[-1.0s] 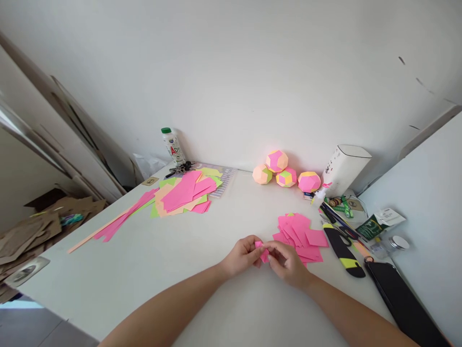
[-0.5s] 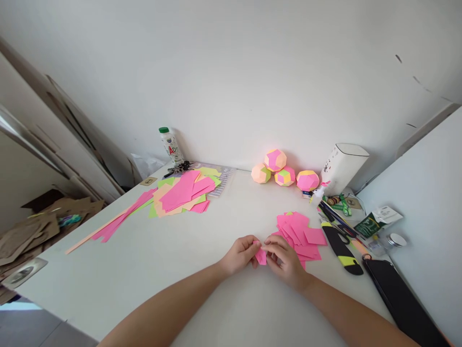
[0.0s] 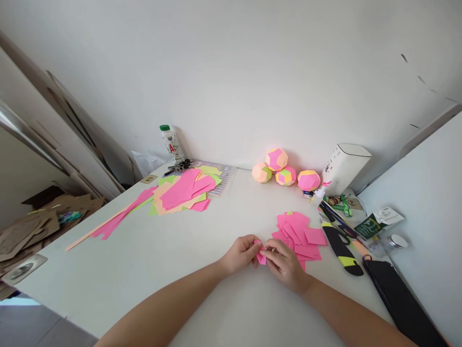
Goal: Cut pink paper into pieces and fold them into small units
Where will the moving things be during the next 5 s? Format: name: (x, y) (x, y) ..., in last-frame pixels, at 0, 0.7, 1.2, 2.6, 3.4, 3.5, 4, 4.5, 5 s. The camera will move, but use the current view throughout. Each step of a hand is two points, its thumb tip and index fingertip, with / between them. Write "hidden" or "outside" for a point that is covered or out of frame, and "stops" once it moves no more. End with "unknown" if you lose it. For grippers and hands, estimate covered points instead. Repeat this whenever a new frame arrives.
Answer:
left hand: (264, 241)/(262, 252) (264, 243)/(261, 254) (263, 242)/(262, 252) (264, 250)/(270, 248) (266, 247)/(272, 250) (264, 244)/(271, 250) (265, 243)/(267, 252) (266, 245)/(268, 258) (265, 254)/(265, 261)
right hand: (269, 255)/(258, 254) (267, 258)/(255, 259) (270, 256)/(256, 257) (267, 246)/(265, 252) (266, 246)/(267, 250) (266, 246)/(266, 249) (266, 246)/(265, 252) (266, 247)/(265, 253) (265, 248)/(269, 256)

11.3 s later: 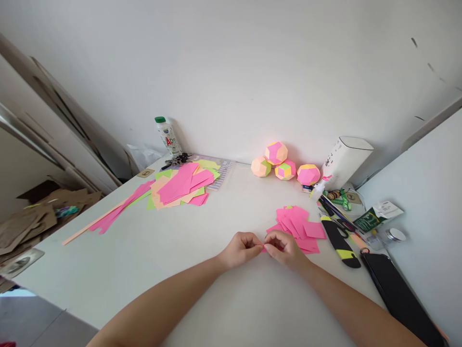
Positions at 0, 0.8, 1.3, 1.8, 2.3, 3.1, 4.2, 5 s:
small folded pink paper unit: (263, 249) (262, 250) (265, 248) (264, 239) (261, 240) stops
left hand: (265, 247)/(258, 253) (257, 247)/(254, 247) (265, 250)/(265, 249) (262, 236)/(263, 241) (260, 233)/(262, 241) (261, 234)/(266, 233) stops
right hand: (267, 244)/(268, 247) (267, 246)/(271, 250) (268, 242)/(271, 245) (266, 242)/(268, 241) (263, 246)/(266, 248) (264, 244)/(261, 244) stops

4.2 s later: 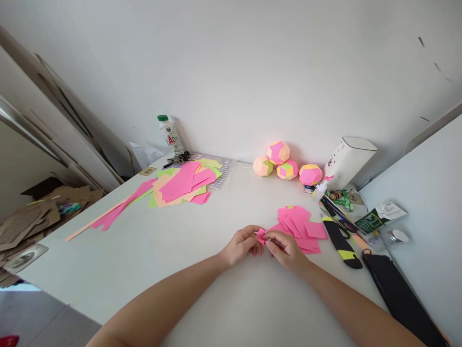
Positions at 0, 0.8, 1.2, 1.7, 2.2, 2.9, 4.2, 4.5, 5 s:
left hand: (262, 235)/(265, 237) (262, 235)/(266, 235) (265, 238)/(267, 235) (265, 235)/(269, 235) (265, 241)/(271, 238) (266, 246)/(271, 235) (264, 250)/(271, 236) (266, 250)/(270, 237) (266, 246)/(259, 249)
right hand: (267, 242)/(262, 241) (267, 242)/(263, 243) (267, 244)/(260, 241) (265, 245)/(261, 247) (265, 244)/(262, 247) (266, 243)/(269, 240) (271, 247)/(271, 247) (265, 246)/(266, 249) (266, 244)/(270, 251)

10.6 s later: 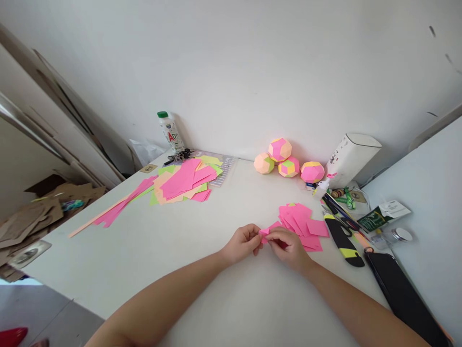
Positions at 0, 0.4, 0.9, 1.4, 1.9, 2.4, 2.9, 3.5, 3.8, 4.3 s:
right hand: (271, 240)/(266, 242) (269, 240)/(264, 242) (268, 242)/(264, 245) (268, 241)/(267, 246) (268, 240)/(269, 247) (268, 240)/(269, 247) (270, 239)/(271, 243) (271, 235)/(276, 246) (270, 238)/(277, 249) (269, 242)/(273, 251)

